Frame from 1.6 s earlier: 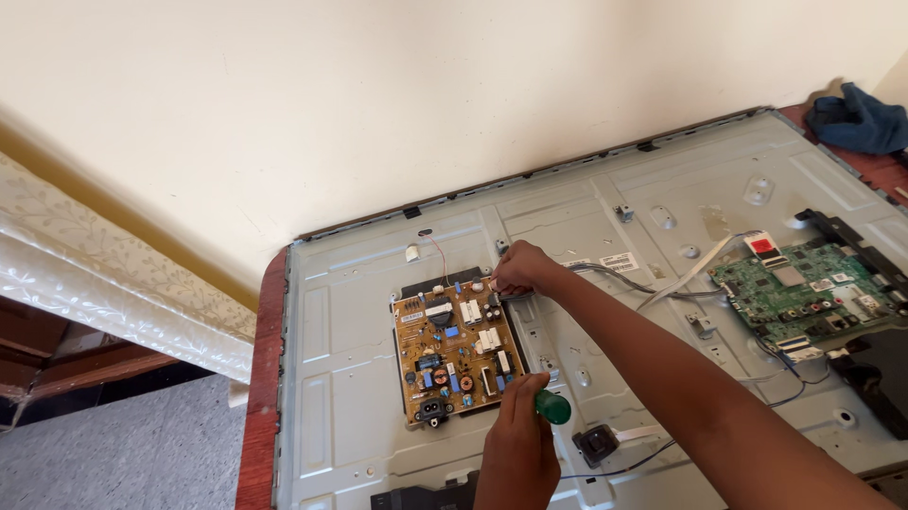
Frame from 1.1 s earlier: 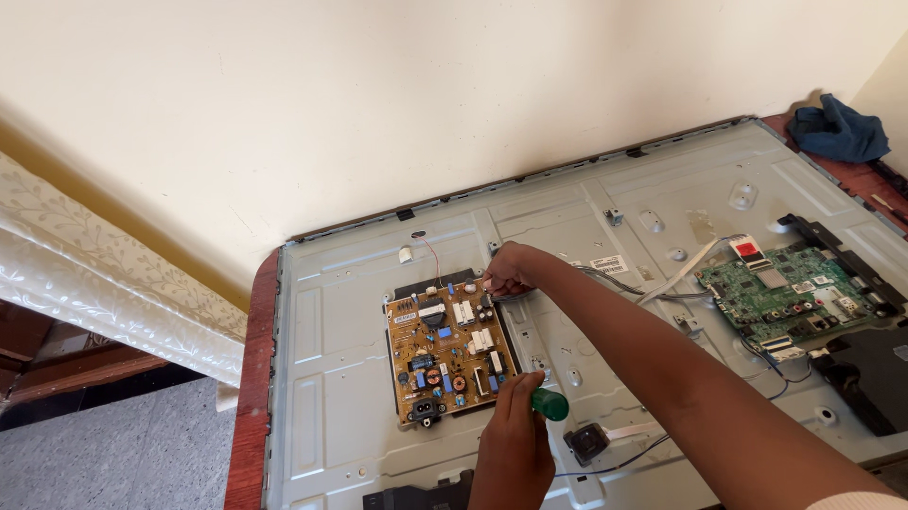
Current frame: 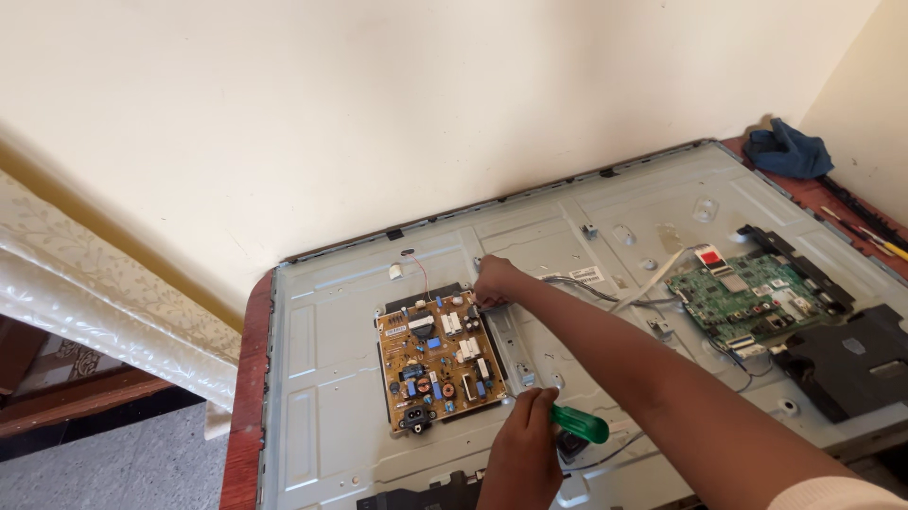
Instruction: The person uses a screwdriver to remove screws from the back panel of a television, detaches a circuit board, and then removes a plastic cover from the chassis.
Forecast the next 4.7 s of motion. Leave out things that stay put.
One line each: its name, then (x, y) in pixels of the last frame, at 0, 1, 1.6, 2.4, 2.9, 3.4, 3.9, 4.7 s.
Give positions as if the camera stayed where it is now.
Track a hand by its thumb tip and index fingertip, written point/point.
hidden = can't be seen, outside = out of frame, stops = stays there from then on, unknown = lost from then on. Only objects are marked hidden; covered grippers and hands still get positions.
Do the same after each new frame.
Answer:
green-handled screwdriver: (563, 418) (520, 264) (508, 263) (503, 267) (503, 274) (501, 272) (486, 263) (449, 257)
left hand: (548, 432)/(554, 391) (495, 324)/(483, 312) (486, 312)/(481, 304) (481, 315)/(478, 307) (482, 314)/(477, 307) (481, 314)/(476, 304) (480, 312)/(475, 306) (463, 267)/(461, 251)
right hand: (481, 302)/(489, 296) (523, 258)/(522, 221) (510, 263)/(512, 230) (505, 272)/(507, 244) (505, 277)/(507, 250) (502, 276)/(506, 247) (463, 243)/(493, 234) (449, 242)/(448, 228)

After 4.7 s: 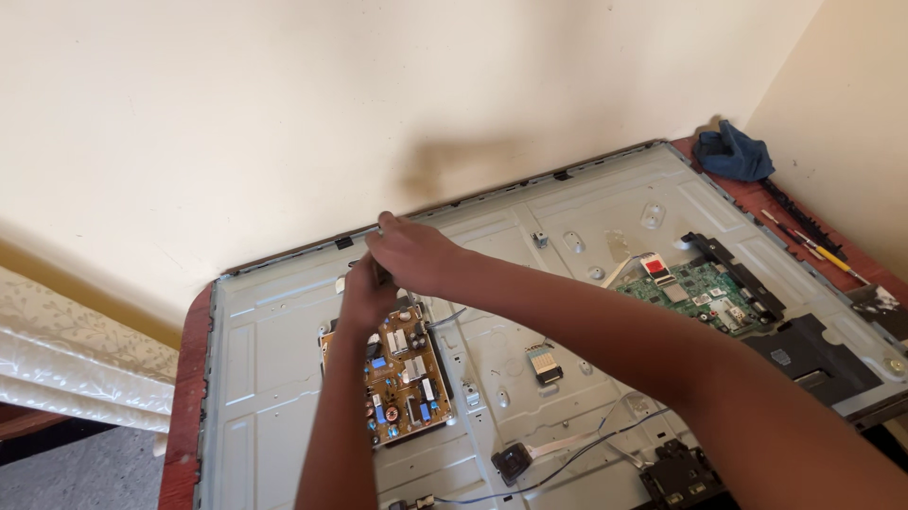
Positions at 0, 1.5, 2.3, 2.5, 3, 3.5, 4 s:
green-handled screwdriver: (384, 269) (404, 285) (390, 285) (401, 284) (403, 285) (402, 328) (661, 411)
left hand: (401, 277)/(400, 260) (420, 287)/(411, 277) (415, 292)/(402, 290) (420, 297)/(416, 284) (417, 286)/(408, 272) (553, 429)/(541, 402) (567, 417)/(565, 413)
right hand: (380, 256)/(380, 241) (405, 277)/(407, 259) (389, 273)/(408, 261) (397, 293)/(400, 265) (392, 257)/(409, 258) (411, 345)/(413, 306) (631, 414)/(627, 375)

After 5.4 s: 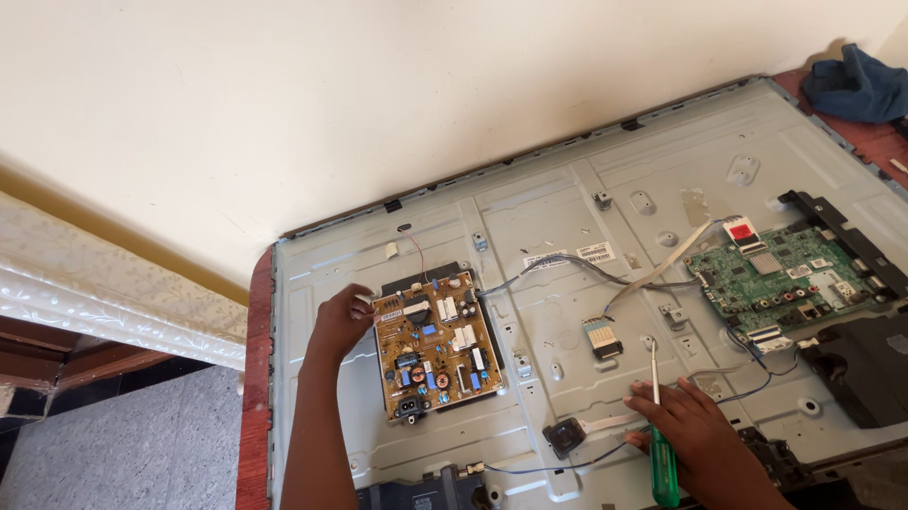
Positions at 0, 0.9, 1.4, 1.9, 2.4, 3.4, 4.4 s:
green-handled screwdriver: (660, 433) (655, 435) (651, 431) (578, 346) (424, 302) (421, 304) (344, 265)
left hand: (377, 318)/(370, 296) (370, 319)/(370, 308) (369, 314)/(371, 312) (375, 328)/(371, 320) (376, 328)/(373, 317) (376, 325)/(374, 316) (338, 244)/(325, 267)
right hand: (634, 440)/(630, 397) (630, 437)/(631, 405) (628, 438)/(629, 404) (542, 356)/(540, 344) (403, 304)/(412, 294) (403, 306)/(410, 299) (328, 290)/(352, 273)

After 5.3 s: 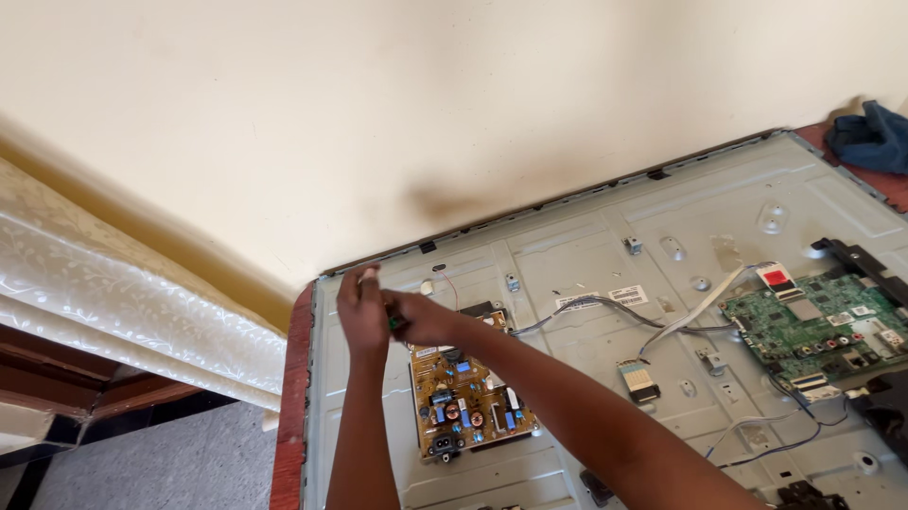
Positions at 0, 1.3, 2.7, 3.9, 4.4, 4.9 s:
green-handled screwdriver: (392, 317) (467, 316) (461, 309) (456, 319) (457, 320) (407, 285)
left hand: (370, 270)/(377, 271) (434, 347)/(425, 351) (410, 350)/(413, 325) (404, 361)/(365, 329) (403, 359)/(366, 327) (377, 324)/(378, 306)
right hand: (387, 336)/(370, 304) (450, 322)/(463, 311) (446, 317)/(452, 305) (446, 327)/(450, 318) (448, 327)/(450, 317) (392, 309)/(413, 307)

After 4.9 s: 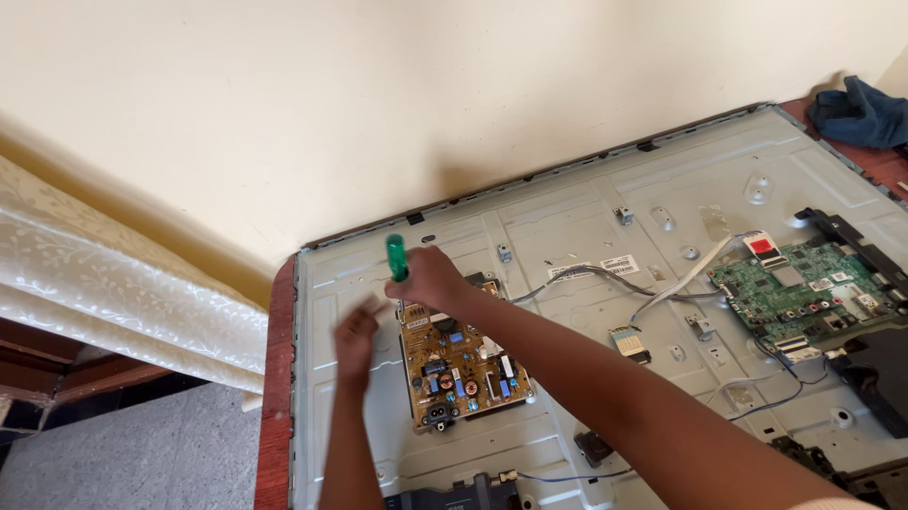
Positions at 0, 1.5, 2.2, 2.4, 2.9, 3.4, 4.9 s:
green-handled screwdriver: (399, 269) (380, 288) (375, 300) (372, 299) (375, 297) (388, 278) (393, 296)
left hand: (369, 308)/(369, 291) (372, 263)/(351, 285) (365, 275)/(354, 293) (359, 284)/(358, 276) (369, 282)/(362, 238) (380, 281)/(374, 292) (414, 325)/(374, 288)
right hand: (384, 293)/(405, 291) (370, 310)/(369, 271) (357, 328)/(352, 287) (374, 319)/(354, 287) (375, 314)/(366, 298) (371, 302)/(382, 295) (381, 307)/(401, 288)

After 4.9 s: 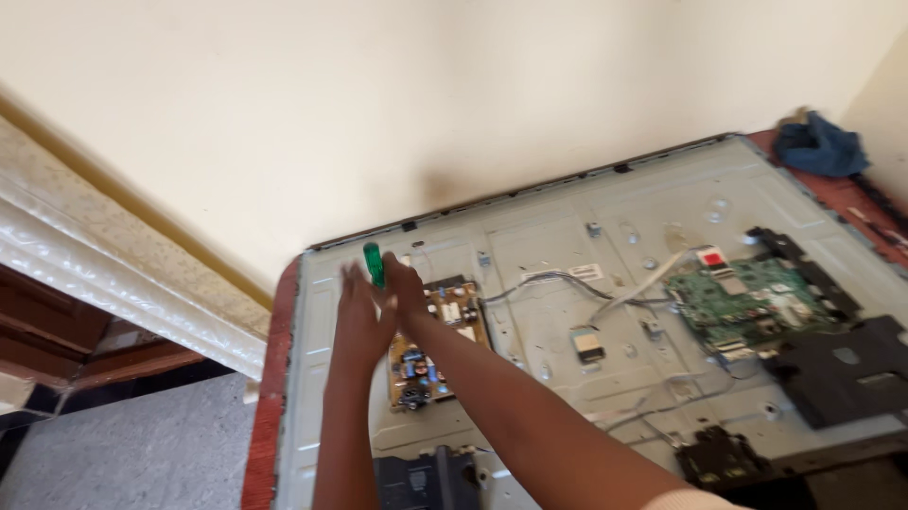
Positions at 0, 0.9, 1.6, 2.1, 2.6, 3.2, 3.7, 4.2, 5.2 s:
green-handled screwdriver: (376, 275) (664, 366) (732, 374) (812, 399) (821, 379) (831, 395) (848, 399) stops
black plastic speaker cover: (421, 480) (421, 480) (421, 480) (421, 480) (421, 480) (421, 480) (421, 480) (427, 475) (425, 499)
left hand: (388, 296)/(356, 261) (585, 321)/(554, 281) (706, 449)/(674, 405) (675, 452)/(642, 409) (710, 448)/(669, 398) outside/(435, 414) outside/(434, 417) outside/(440, 422) (420, 409)/(489, 447)
right hand: (365, 284)/(384, 269) (650, 359)/(647, 339) (687, 371)/(704, 353) (812, 373)/(791, 390) (824, 371)/(807, 382) (873, 391)/(844, 395) (885, 383)/(851, 404) (876, 377)/(839, 396) (877, 380)/(839, 395)

